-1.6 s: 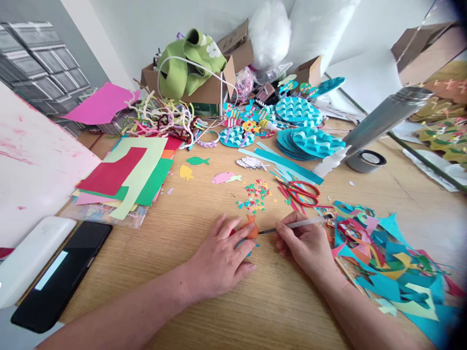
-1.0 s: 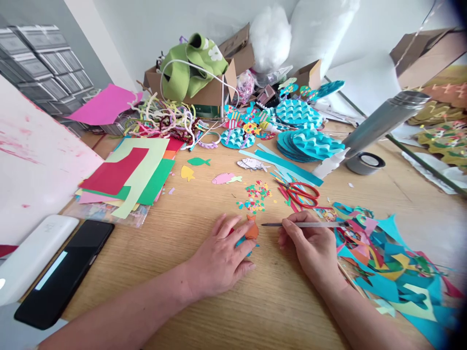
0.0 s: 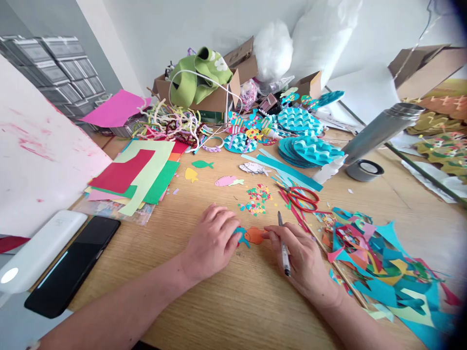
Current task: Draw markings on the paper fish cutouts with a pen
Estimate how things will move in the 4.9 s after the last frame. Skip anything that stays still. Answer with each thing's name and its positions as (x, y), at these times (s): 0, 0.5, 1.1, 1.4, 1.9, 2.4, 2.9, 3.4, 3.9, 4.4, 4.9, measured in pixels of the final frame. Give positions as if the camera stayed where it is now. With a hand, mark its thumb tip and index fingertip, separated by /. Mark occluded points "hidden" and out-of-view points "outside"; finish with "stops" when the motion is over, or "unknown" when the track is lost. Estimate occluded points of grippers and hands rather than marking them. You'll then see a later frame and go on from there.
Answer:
clear pen with black tip: (283, 244) (282, 245) (268, 256) (272, 260) (269, 256) (284, 246) (284, 244) (297, 242) (312, 233) (297, 236) (301, 238)
red paper fish: hidden (233, 238) (233, 235) (231, 235) (233, 225) (234, 225) (233, 223) (220, 217) (223, 219) stops
left hand: (239, 233)/(243, 225) (222, 228)/(238, 223) (225, 238)/(229, 242) (221, 227)/(229, 228) (228, 229)/(231, 225) (238, 240)/(243, 236) (246, 257)/(245, 245) (258, 267)/(256, 247) (278, 279)/(269, 244) (280, 282)/(266, 247) (276, 285)/(266, 247)
right hand: (273, 235)/(264, 234) (270, 238)/(263, 237) (257, 250)/(241, 242) (260, 249)/(243, 244) (256, 254)/(243, 246) (268, 238)/(262, 239) (269, 236)/(265, 239) (280, 233)/(273, 225) (300, 219)/(284, 218) (281, 229)/(280, 231) (279, 228)/(284, 235)

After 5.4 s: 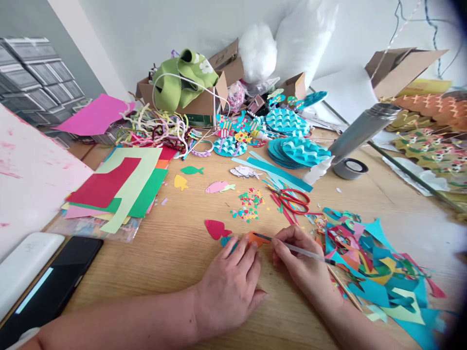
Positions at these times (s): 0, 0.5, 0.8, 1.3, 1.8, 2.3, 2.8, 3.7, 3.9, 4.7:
right hand: (269, 239)/(278, 246) (269, 236)/(277, 246) (278, 233)/(284, 244) (273, 233)/(281, 244) (274, 232)/(281, 242) (273, 234)/(279, 243) stops

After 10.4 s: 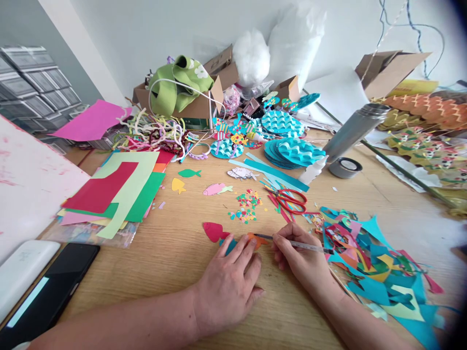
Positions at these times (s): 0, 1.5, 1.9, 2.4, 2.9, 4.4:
clear pen with black tip: (292, 243) (296, 248) (287, 259) (293, 264) (287, 258) (298, 237)
orange paper fish: (255, 239) (255, 240) (254, 239) (253, 243) (257, 243) (260, 250)
left hand: (267, 294)/(259, 259) (265, 290)/(259, 257) (267, 290)/(262, 250) (266, 289)/(263, 255) (266, 288)/(260, 256) (263, 282)/(257, 256)
right hand: (268, 237)/(278, 243) (277, 236)/(275, 229) (270, 243)/(263, 233) (275, 247)/(262, 250) (271, 242)/(267, 250) (282, 228)/(270, 235)

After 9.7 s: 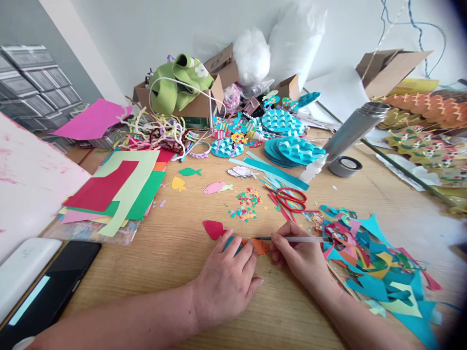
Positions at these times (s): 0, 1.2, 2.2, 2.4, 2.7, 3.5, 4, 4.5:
clear pen with black tip: (293, 239) (295, 239) (296, 239) (296, 239) (304, 239) (300, 256) (275, 257) (277, 249)
left hand: (263, 280)/(258, 253) (263, 281)/(257, 252) (264, 281)/(258, 252) (264, 280)/(258, 251) (264, 282)/(258, 252) (254, 268)/(248, 262) (268, 293)/(255, 286) (266, 287)/(256, 282)
right hand: (265, 233)/(279, 243) (267, 233)/(280, 241) (269, 235)/(282, 241) (269, 233)/(282, 240) (279, 229)/(286, 241) (280, 236)/(268, 231) (266, 249)/(257, 253) (268, 248)/(256, 238)

